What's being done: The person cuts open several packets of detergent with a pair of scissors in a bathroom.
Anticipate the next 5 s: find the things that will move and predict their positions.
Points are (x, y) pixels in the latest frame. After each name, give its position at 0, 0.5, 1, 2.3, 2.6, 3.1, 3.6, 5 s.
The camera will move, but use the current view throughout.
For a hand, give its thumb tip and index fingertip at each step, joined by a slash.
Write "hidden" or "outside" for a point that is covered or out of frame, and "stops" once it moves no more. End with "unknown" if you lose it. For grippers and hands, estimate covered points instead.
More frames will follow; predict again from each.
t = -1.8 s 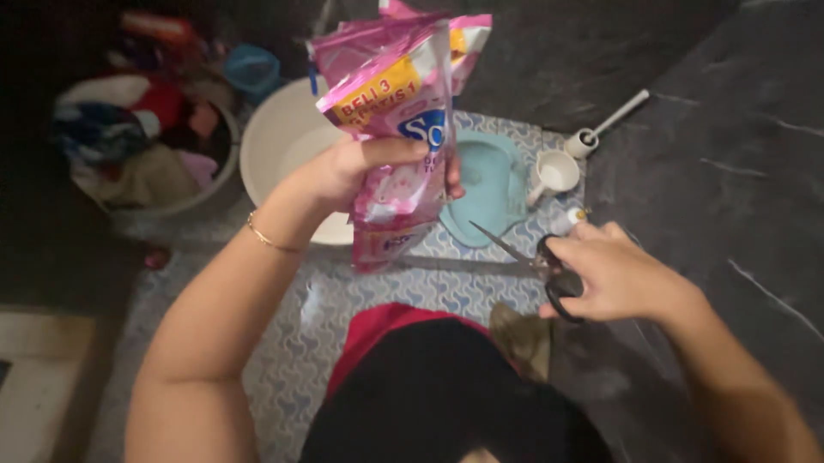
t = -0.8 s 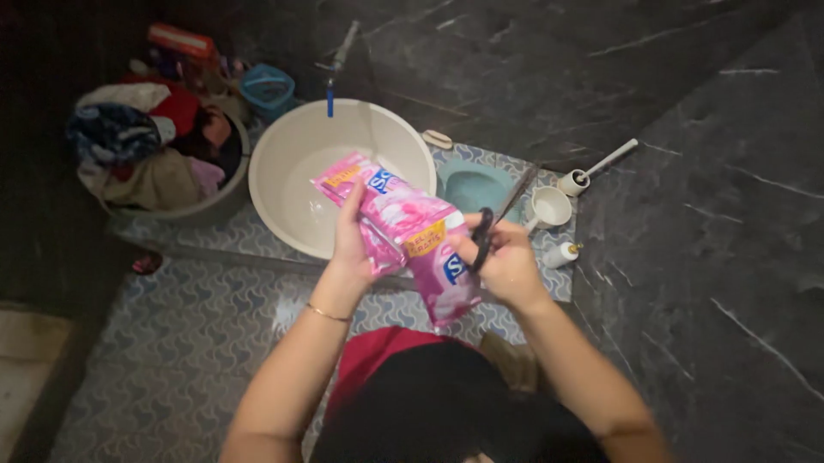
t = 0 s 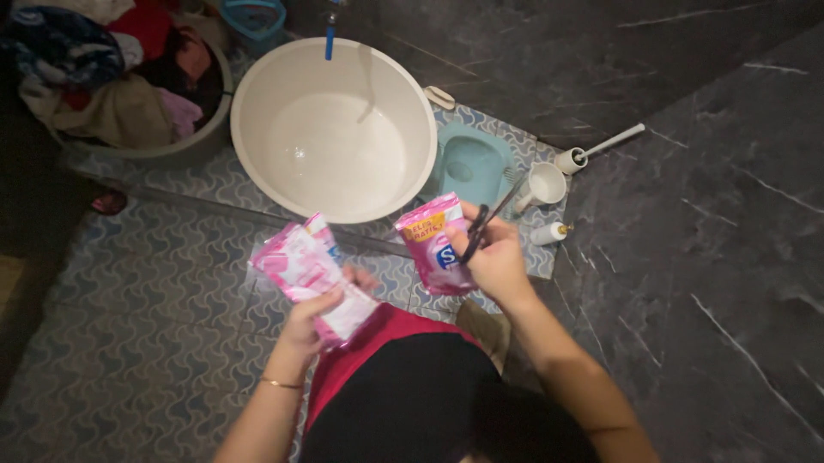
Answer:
black-handled scissors: (483, 225) (476, 243) (538, 308) (515, 293) (520, 298) (528, 297) (528, 295) (532, 315)
bunch of pink detergent packets: (313, 277) (369, 255) (355, 254) (383, 257) (385, 257) (397, 267) (377, 269) (427, 333)
left hand: (340, 293)/(360, 272) (395, 273)/(403, 257) (384, 282)/(400, 243) (401, 292)/(420, 282) (402, 291)/(422, 276) (409, 303)/(431, 291) (403, 309)/(421, 273) (419, 327)/(423, 309)
right hand: (450, 232)/(451, 206) (450, 271)/(447, 248) (579, 325)/(540, 348) (556, 312)/(526, 337) (556, 320)/(545, 339) (572, 310)/(553, 343) (580, 316)/(547, 343) (597, 353)/(531, 356)

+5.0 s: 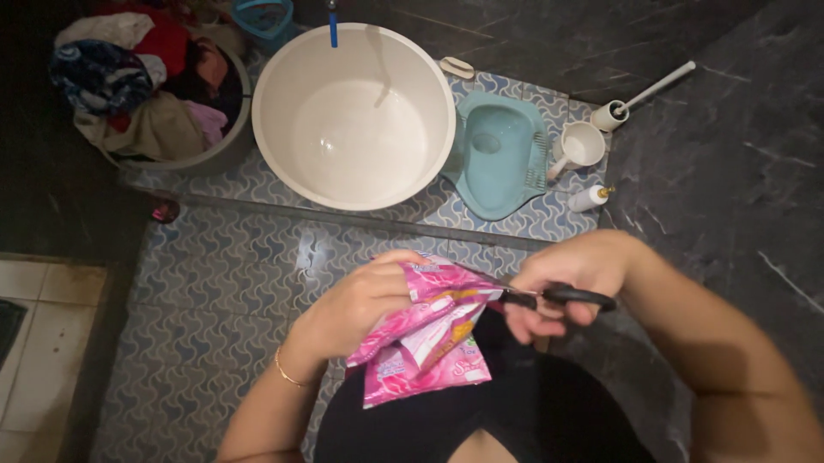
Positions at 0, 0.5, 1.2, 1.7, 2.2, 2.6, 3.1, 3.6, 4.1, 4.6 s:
black-handled scissors: (528, 297) (525, 314) (534, 312) (531, 306) (530, 306) (518, 286) (516, 289) (549, 300) (519, 302) (531, 306)
bunch of pink detergent packets: (422, 334) (390, 339) (395, 328) (383, 290) (382, 278) (390, 264) (400, 271) (370, 267) (397, 292) (402, 298)
left hand: (413, 330)/(415, 310) (396, 341)/(420, 310) (391, 337)/(413, 303) (405, 306)/(412, 271) (408, 289)/(416, 264) (417, 282)/(418, 264) (422, 291)/(425, 278) (391, 280)/(402, 273) (419, 320)/(432, 300) (425, 326)/(438, 299)
right hand: (595, 329)/(538, 338) (552, 349)/(502, 335) (520, 299)/(508, 339) (528, 293)/(503, 333) (553, 345)/(508, 327) (555, 307)/(515, 325) (531, 304)/(500, 314) (610, 315)/(541, 343) (522, 306)/(510, 345) (577, 325)/(550, 340)

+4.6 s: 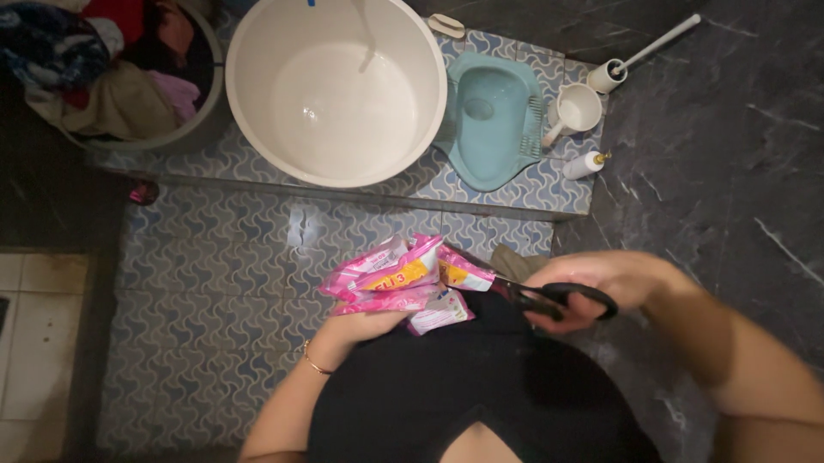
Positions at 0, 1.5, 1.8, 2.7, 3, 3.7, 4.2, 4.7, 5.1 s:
black-handled scissors: (530, 293) (524, 315) (524, 317) (591, 327) (578, 322) (609, 357) (719, 460) outside outside
bunch of pink detergent packets: (397, 280) (463, 340) (466, 342) (508, 224) (545, 234) (542, 265) (560, 269) (599, 364) outside
single pink detergent packet: hidden hidden hidden hidden (585, 266) (579, 299) (679, 383) outside outside
left hand: (421, 308)/(434, 280) (445, 344)/(466, 313) (445, 347)/(469, 316) (513, 251)/(533, 234) (560, 251)/(573, 247) (544, 265)/(558, 272) (548, 296)/(566, 297) unknown
right hand: (579, 316)/(549, 326) (573, 354)/(515, 337) (560, 364)/(520, 341) (564, 310)/(580, 294) (549, 308)/(571, 299) (585, 329)/(583, 328) (691, 428)/(690, 435) outside outside

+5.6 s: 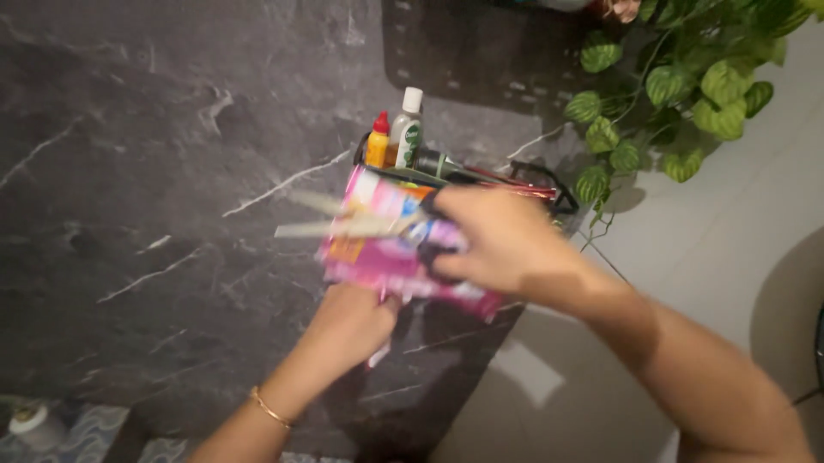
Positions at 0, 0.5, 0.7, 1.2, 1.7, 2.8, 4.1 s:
black-handled scissors: (399, 228) (486, 127) (498, 103) (301, 344) (163, 403) outside hidden
bunch of pink detergent packets: (380, 283) (377, 368) (346, 367) (264, 436) outside outside outside
single pink detergent packet: (406, 231) (477, 144) (484, 154) hidden hidden hidden hidden
single pink detergent packet: hidden hidden hidden (303, 387) (160, 429) hidden hidden
left hand: (401, 299)/(399, 287) (382, 374)/(394, 350) (343, 379)/(373, 345) outside/(285, 412) outside outside outside
right hand: (438, 260)/(447, 222) (516, 136)/(529, 115) (517, 142)/(544, 118) (299, 364)/(288, 356) (135, 430)/(134, 425) outside (218, 428)/(208, 444)

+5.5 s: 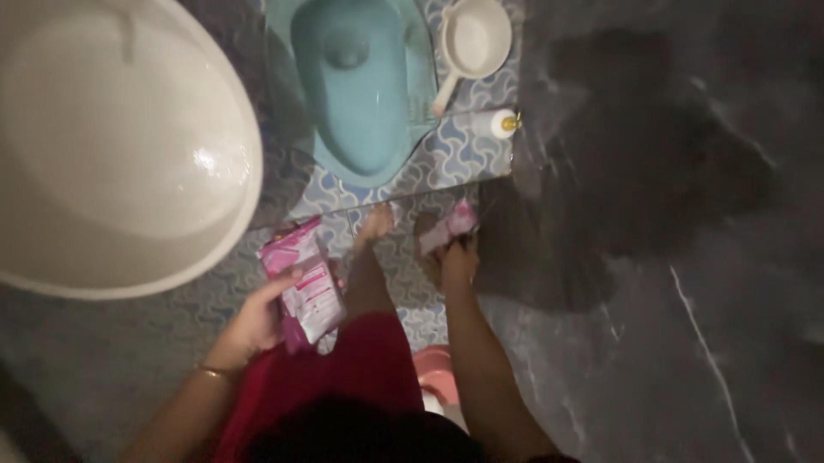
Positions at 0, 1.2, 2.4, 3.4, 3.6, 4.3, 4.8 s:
black-handled scissors: (471, 235) (433, 252) (339, 265) (356, 247) (372, 246) (383, 241) (375, 237)
bunch of pink detergent packets: (304, 283) (374, 315) (278, 354) (310, 313) (321, 314) (342, 307) (319, 293)
single pink detergent packet: (448, 226) (398, 135) stops
left hand: (292, 276)/(323, 270) (335, 278)/(401, 267) (287, 318)/(292, 294) (323, 279)/(327, 269) (330, 277)/(335, 272) (307, 286)/(335, 285) (322, 290)/(326, 286)
right hand: (454, 236)/(453, 232) (400, 258)/(403, 226) (303, 291)/(308, 280) (337, 272)/(340, 262) (342, 267)/(343, 262) (350, 258)/(357, 258) (335, 260)/(342, 259)

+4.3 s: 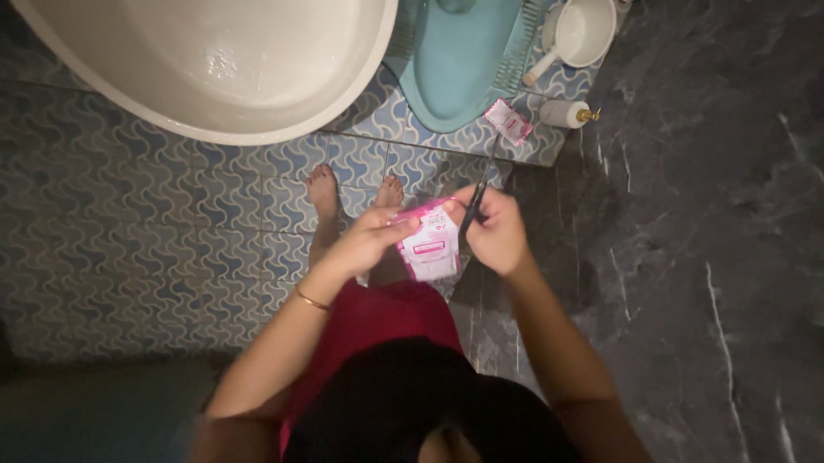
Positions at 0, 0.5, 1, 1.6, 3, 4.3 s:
black-handled scissors: (476, 199) (476, 194) (463, 259) (450, 243) (439, 246) (427, 200)
bunch of pink detergent packets: (429, 240) (419, 224) (398, 215) (405, 216) (397, 216) (387, 196)
left hand: (411, 217)/(424, 222) (422, 223)/(423, 221) (401, 210)/(398, 197) (408, 206)/(410, 197) (404, 207)/(402, 203) (386, 171)/(375, 154)
right hand: (447, 205)/(451, 206) (441, 203)/(444, 204) (456, 280)/(453, 270) (450, 266)/(450, 272) (438, 263)/(441, 265) (427, 214)/(414, 196)

